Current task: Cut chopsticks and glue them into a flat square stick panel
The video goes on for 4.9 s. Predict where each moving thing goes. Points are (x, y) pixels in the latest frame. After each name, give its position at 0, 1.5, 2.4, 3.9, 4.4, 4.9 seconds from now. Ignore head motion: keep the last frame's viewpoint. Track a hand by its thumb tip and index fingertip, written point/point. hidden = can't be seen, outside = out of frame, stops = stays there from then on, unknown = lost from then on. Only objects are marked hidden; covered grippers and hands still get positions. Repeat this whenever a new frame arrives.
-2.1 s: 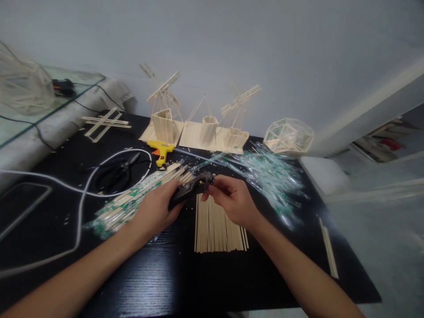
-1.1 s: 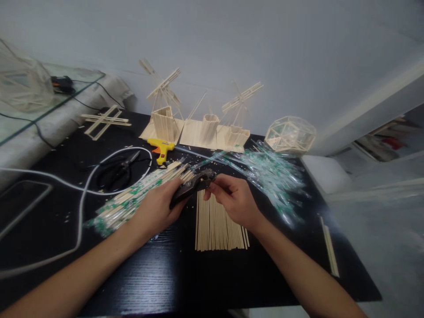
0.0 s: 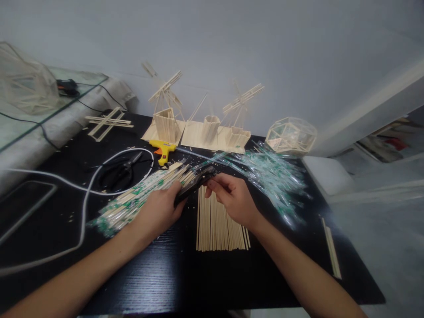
bamboo chopstick: hidden (243, 186) (246, 216) hidden hidden hidden
left hand: (184, 196)/(179, 197) (180, 196)/(174, 193) (180, 193)/(177, 186) stops
right hand: (208, 181)/(207, 193) (207, 187)/(205, 180) (282, 146)/(277, 143) (207, 183)/(199, 195) stops

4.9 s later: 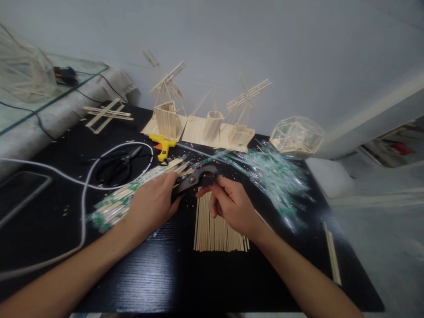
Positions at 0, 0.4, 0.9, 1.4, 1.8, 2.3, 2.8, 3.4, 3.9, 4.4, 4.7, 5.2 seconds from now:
black cutting pliers: (194, 178) (194, 178) (185, 175) (167, 160) (170, 157) (188, 137) (191, 150) (188, 154) (192, 164) (174, 170) (173, 172) (170, 174)
short bamboo chopstick: (266, 223) (264, 221) (262, 218) (260, 215) (260, 212) (183, 192) (189, 188) (192, 188) (195, 188) (192, 189) stops
bamboo chopstick: hidden hidden (192, 202) (198, 195) (200, 219) (181, 187) (188, 185) (192, 183) (196, 185) (192, 185) stops
left hand: (176, 192)/(174, 186) (179, 192)/(174, 190) (194, 188)/(186, 205) (188, 181)/(185, 184) (188, 179)/(179, 186) (190, 166)/(179, 166) (190, 176)/(189, 170) (195, 177)/(190, 174) (193, 183)/(191, 178) (145, 185)/(157, 156) (140, 188)/(156, 162) (123, 187)/(138, 180)
right hand: (208, 182)/(202, 193) (208, 182)/(200, 189) (230, 169)/(235, 171) (252, 210)/(253, 205) (258, 202)/(251, 201) (181, 186)/(181, 181) (187, 188)/(185, 187) (185, 193)/(191, 200) (187, 193)/(193, 201) (185, 192)/(195, 202) (185, 191)/(192, 200) (185, 192)/(191, 202)

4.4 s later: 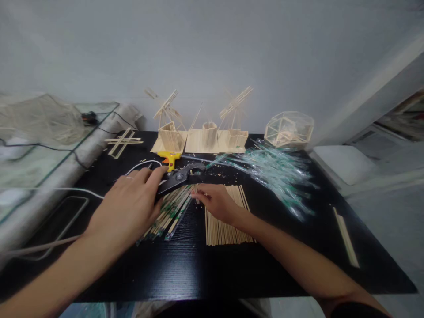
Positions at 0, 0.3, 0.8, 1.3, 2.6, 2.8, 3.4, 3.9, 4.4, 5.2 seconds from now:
black cutting pliers: (179, 178) (179, 179) (177, 181) (168, 168) (209, 202) (206, 200) (197, 191) stops
short bamboo chopstick: (197, 192) (197, 192) (196, 192) (223, 174) hidden hidden (268, 215) (268, 215) (268, 215) (255, 215)
bamboo chopstick: (196, 188) (196, 188) (195, 188) (200, 176) (233, 240) (237, 249) (258, 212) (250, 213) stops
left hand: (158, 192)/(164, 168) (155, 195)/(164, 173) (142, 196)/(153, 190) (153, 183)/(155, 173) (205, 203)/(191, 214) (204, 201)/(189, 211) (198, 193)/(186, 206) stops
right hand: (191, 195)/(201, 202) (192, 194)/(198, 201) (191, 195)/(198, 203) (223, 186)/(220, 185) (215, 211)/(210, 198) (217, 209)/(211, 195) (246, 191)/(246, 179) (272, 164)/(273, 163) (296, 143)/(294, 140) (250, 205)/(250, 203)

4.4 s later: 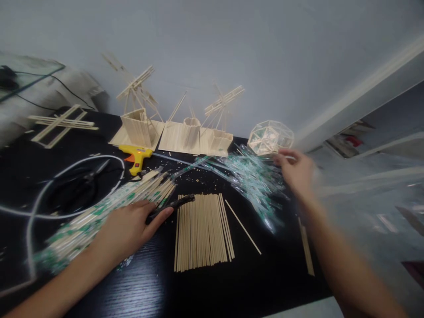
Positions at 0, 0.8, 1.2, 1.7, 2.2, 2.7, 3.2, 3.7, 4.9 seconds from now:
short bamboo chopstick: (243, 227) (231, 228) stops
right hand: (278, 156)/(276, 153) (227, 218)/(228, 215) (224, 208)/(226, 203) (220, 202)/(218, 195) (220, 203)/(220, 196) (220, 204)/(220, 197) (219, 201)/(220, 196) (218, 202)/(217, 196) (211, 200)/(211, 194)

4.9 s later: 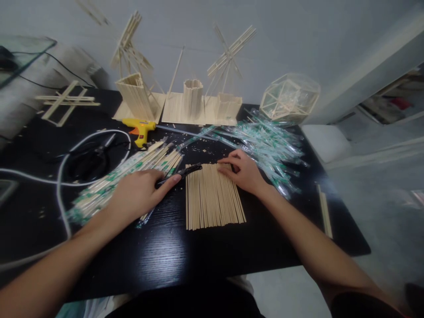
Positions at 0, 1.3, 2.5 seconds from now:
right hand: (218, 168)/(218, 163) (216, 170)/(216, 163) (226, 160)/(223, 159)

